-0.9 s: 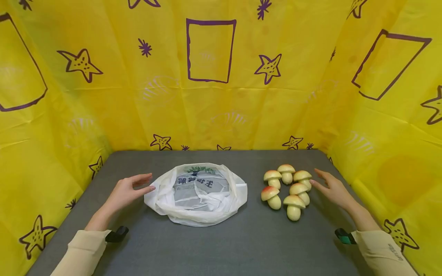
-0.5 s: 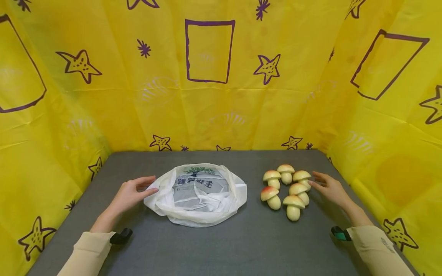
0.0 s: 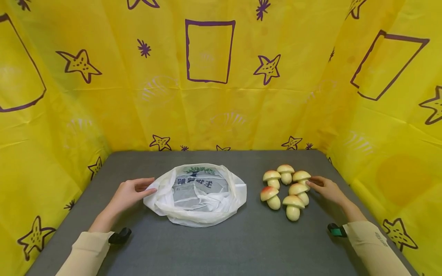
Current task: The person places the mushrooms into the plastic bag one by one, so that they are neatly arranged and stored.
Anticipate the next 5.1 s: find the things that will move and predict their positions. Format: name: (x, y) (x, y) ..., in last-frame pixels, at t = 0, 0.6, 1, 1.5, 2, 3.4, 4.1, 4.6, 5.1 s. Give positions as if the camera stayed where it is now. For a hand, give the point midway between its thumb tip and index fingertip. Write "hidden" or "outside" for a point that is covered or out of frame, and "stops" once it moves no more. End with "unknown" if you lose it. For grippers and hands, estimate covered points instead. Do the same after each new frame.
cream toy mushroom with reddish cap: (303, 179) (303, 179) (303, 179) (304, 179) (306, 179) (302, 177) (285, 175) (272, 172) (261, 172)
right hand: (309, 181) (305, 184) (307, 185) (308, 184) (310, 183) (306, 180) (288, 179) (276, 177) (264, 176)

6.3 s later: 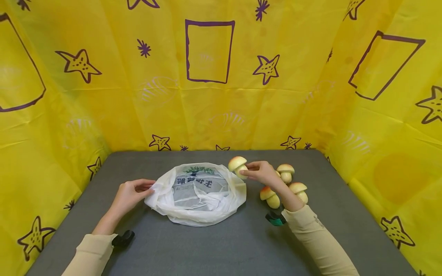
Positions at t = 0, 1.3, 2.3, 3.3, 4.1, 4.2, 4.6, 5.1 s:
cream toy mushroom with reddish cap: (239, 166) (216, 170) (196, 173) (189, 176) (185, 178) stops
right hand: (241, 170) (217, 173) (195, 178) (189, 178) (184, 183) stops

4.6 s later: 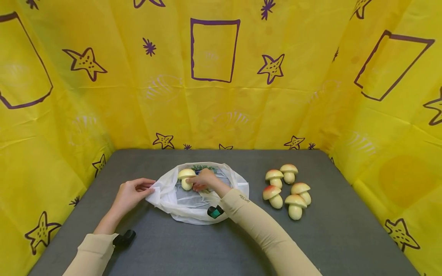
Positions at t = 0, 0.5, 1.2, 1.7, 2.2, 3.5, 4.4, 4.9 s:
right hand: (187, 184) (190, 183) (205, 175) (223, 172) (245, 170) (292, 169) (309, 181) (311, 191)

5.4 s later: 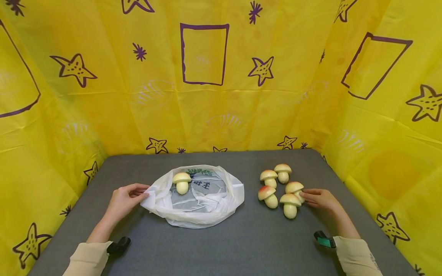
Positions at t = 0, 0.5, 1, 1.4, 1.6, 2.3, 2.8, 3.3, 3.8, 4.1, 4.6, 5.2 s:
cream toy mushroom with reddish cap: (296, 191) (296, 191) (296, 190) (298, 189) (299, 187) (294, 181) (283, 178) (274, 176) (265, 174) (257, 174) (247, 173) (232, 171)
right hand: (302, 195) (300, 195) (299, 196) (301, 193) (302, 191) (298, 185) (286, 181) (278, 178) (267, 176) (260, 176) (248, 175) (233, 174)

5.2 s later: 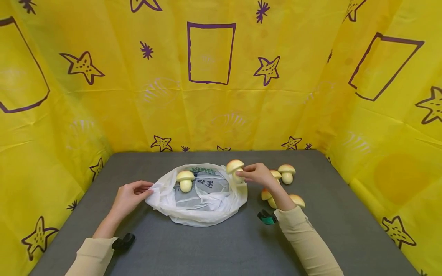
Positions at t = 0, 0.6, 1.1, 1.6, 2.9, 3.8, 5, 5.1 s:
cream toy mushroom with reddish cap: (236, 170) (224, 170) (218, 170) (211, 170) (205, 176) (204, 179) stops
right hand: (237, 173) (225, 172) (218, 173) (210, 173) (204, 178) (203, 183) (201, 186) (201, 186)

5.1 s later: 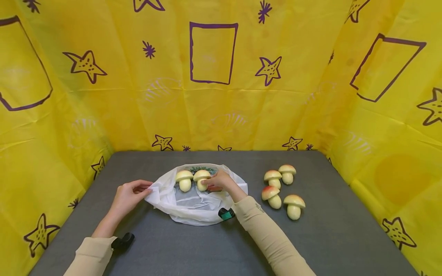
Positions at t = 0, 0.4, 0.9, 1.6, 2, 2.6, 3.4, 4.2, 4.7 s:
right hand: (202, 186) (204, 185) (212, 178) (232, 174) (248, 173) (267, 169) (288, 168) (296, 174) (294, 180)

